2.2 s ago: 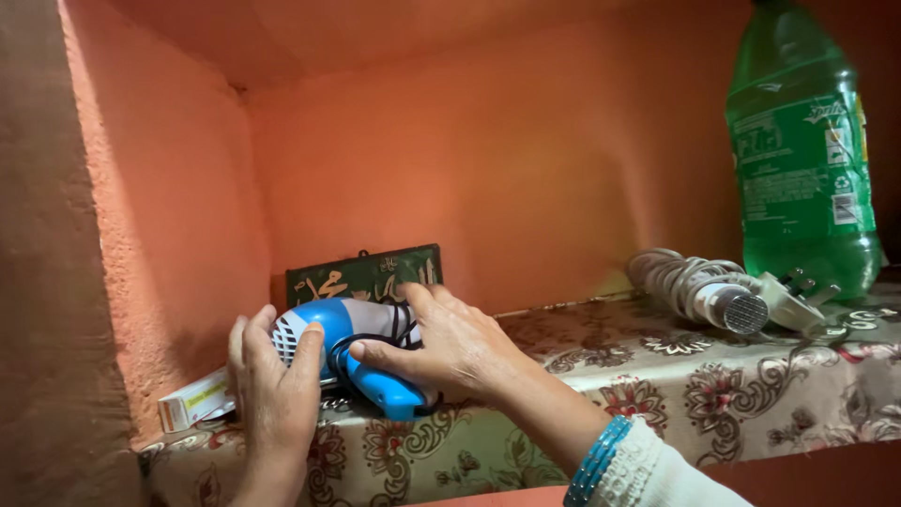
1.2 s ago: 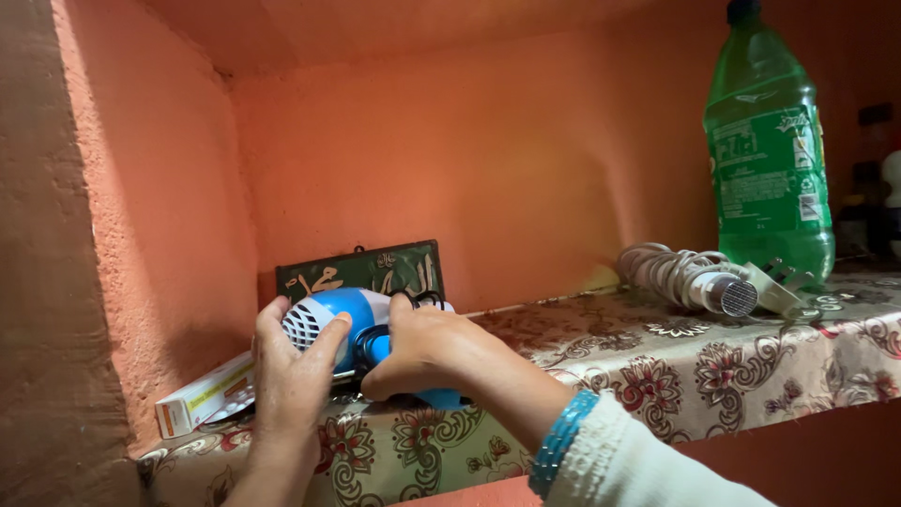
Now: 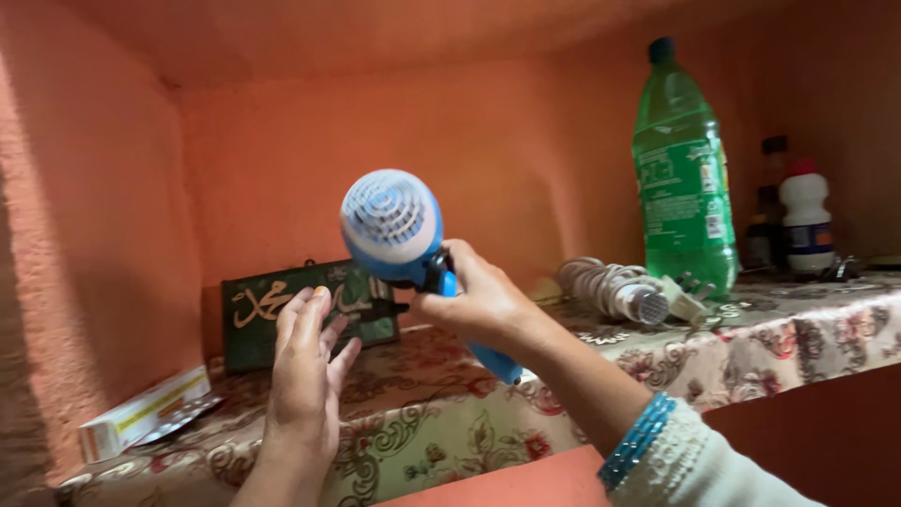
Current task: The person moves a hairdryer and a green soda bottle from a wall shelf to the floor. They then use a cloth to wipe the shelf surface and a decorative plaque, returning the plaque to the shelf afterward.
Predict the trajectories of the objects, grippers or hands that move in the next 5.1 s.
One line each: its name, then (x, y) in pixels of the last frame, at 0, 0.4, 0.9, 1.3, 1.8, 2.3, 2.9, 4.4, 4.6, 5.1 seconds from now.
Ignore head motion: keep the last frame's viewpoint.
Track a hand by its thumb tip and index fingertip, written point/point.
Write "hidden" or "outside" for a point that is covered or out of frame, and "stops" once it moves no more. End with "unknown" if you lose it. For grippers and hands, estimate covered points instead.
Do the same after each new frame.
blue and white hairdryer: (405, 253) (591, 160) outside outside outside outside outside outside outside outside
green soda bottle: (681, 183) (681, 183) (681, 183) (681, 183) (681, 183) (657, 187) (660, 187) (701, 174) (664, 178) (656, 189)
left hand: (317, 294)/(313, 290) (464, 273)/(449, 268) (649, 256)/(582, 249) (661, 271)/(584, 247) (755, 240)/(659, 206) (713, 236)/(627, 222) (716, 224)/(633, 220) (738, 227)/(659, 203) (713, 225)/(644, 207) (704, 228)/(627, 215)
right hand: (417, 300)/(431, 254) (589, 225)/(575, 208) (888, 171)/(841, 168) outside/(896, 181) outside outside outside outside outside outside

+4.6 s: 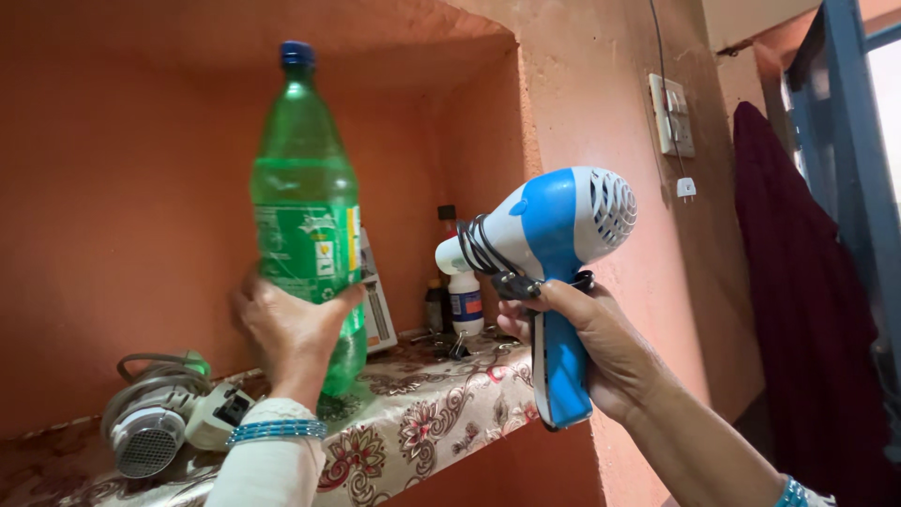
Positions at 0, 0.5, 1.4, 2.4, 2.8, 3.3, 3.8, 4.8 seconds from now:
blue and white hairdryer: (549, 239) (547, 249) (545, 261) (521, 277) (473, 296) (475, 295) (472, 301) (485, 297)
green soda bottle: (307, 228) (304, 241) (305, 239) (246, 266) stops
white appliance with wrapped cord and plug: (160, 420) (160, 420) (160, 420) (160, 420) (160, 420) (160, 420) (147, 454) (114, 439)
left hand: (357, 290)/(280, 264) (353, 292)/(267, 272) (363, 292)/(246, 262) (267, 366)/(221, 345) (261, 385)/(225, 365) (232, 396)/(247, 368) (216, 470)/(241, 394) (166, 435)/(179, 387)
right hand: (537, 287)/(516, 297) (534, 297)/(515, 301) (533, 306)/(514, 311) (511, 324)/(485, 325) (461, 350)/(440, 344) (463, 352)/(443, 347) (457, 355)/(438, 348) (472, 352)/(450, 349)

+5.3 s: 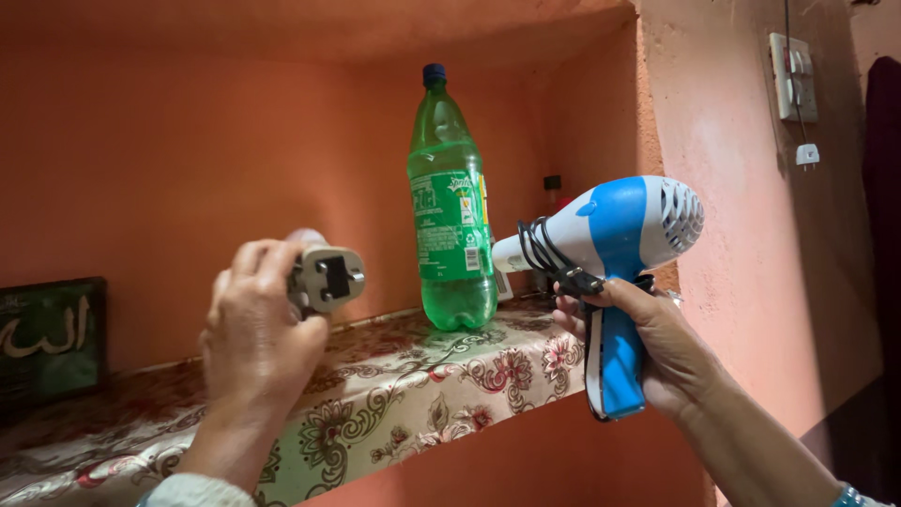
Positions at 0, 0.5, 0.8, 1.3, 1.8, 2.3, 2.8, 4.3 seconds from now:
blue and white hairdryer: (614, 244) (636, 247) (677, 235) outside outside hidden hidden hidden
white appliance with wrapped cord and plug: (317, 275) (257, 246) (268, 245) (578, 222) outside hidden hidden hidden
left hand: (306, 313)/(301, 256) (343, 261)/(305, 201) (396, 254)/(348, 190) (580, 256)/(552, 169) outside unknown
right hand: (598, 286)/(576, 284) (620, 281)/(597, 283) (657, 279)/(633, 282) (881, 257)/(832, 253) outside unknown

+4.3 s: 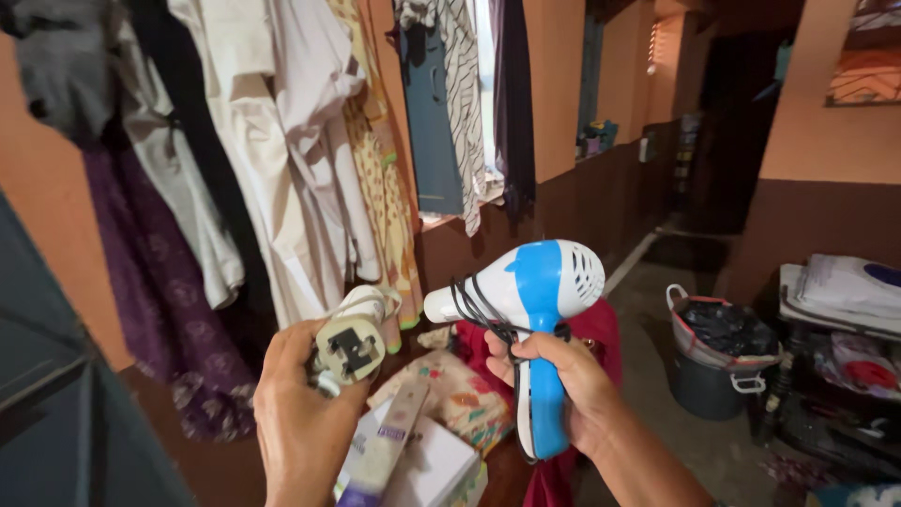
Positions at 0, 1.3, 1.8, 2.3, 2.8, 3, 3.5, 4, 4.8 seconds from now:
blue and white hairdryer: (535, 300) (750, 220) (817, 195) (865, 175) outside outside outside outside outside
white appliance with wrapped cord and plug: (352, 338) (593, 226) (656, 203) (714, 181) (789, 191) (834, 202) outside outside outside
left hand: (357, 369)/(330, 328) (607, 240)/(587, 210) (671, 215)/(656, 187) (728, 190)/(711, 167) (803, 199)/(787, 177) (842, 208)/(832, 188) outside outside outside
right hand: (521, 343)/(497, 329) (732, 252)/(701, 248) (792, 229)/(768, 220) (836, 206)/(816, 202) outside/(895, 219) outside outside outside outside

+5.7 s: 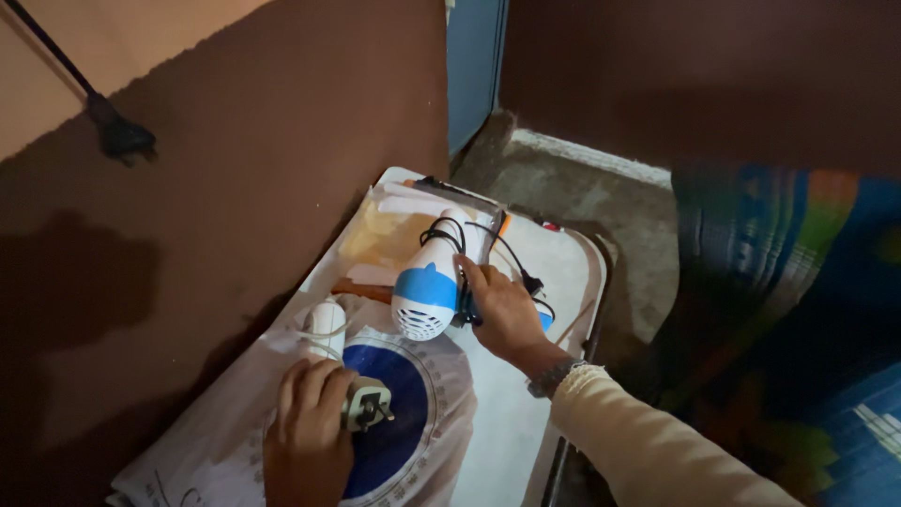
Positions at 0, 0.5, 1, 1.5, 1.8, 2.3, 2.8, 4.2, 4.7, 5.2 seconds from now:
blue and white hairdryer: (431, 284) (438, 298) (447, 300) (457, 300) (462, 302) (451, 311) (353, 330) hidden hidden hidden
white appliance with wrapped cord and plug: (342, 373) (350, 376) (356, 375) (366, 368) (369, 366) (348, 336) hidden hidden hidden hidden
left hand: (334, 416)/(350, 371) (339, 429)/(364, 377) (366, 437)/(370, 370) (372, 435)/(372, 363) (380, 435)/(380, 365) (366, 404)/(375, 340) (322, 320)/(329, 267) unknown
right hand: (482, 315)/(460, 257) (472, 338)/(468, 262) (482, 348)/(477, 270) (487, 346)/(488, 267) (492, 341)/(492, 273) (467, 341)/(471, 278) (416, 300)/(424, 245) unknown

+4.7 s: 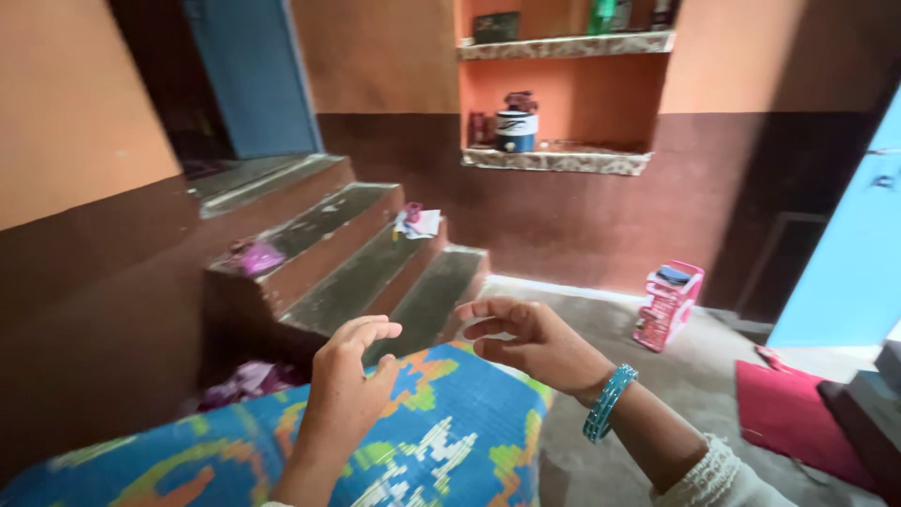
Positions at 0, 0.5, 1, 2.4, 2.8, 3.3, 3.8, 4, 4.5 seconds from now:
left hand: (388, 357)/(392, 327) (530, 285)/(537, 265) (606, 244)/(609, 228) (672, 134)/(673, 124) (650, 126)/(651, 118) (608, 104)/(609, 96) (591, 87)/(591, 81) (581, 82)/(581, 76) (574, 69)/(575, 59)
right hand: (479, 349)/(457, 318) (619, 279)/(601, 255) (697, 218)/(680, 202) (729, 118)/(719, 113) (700, 111)/(692, 106) (646, 89)/(639, 85) (619, 75)/(615, 69) (612, 69)/(607, 63) (594, 63)/(590, 56)

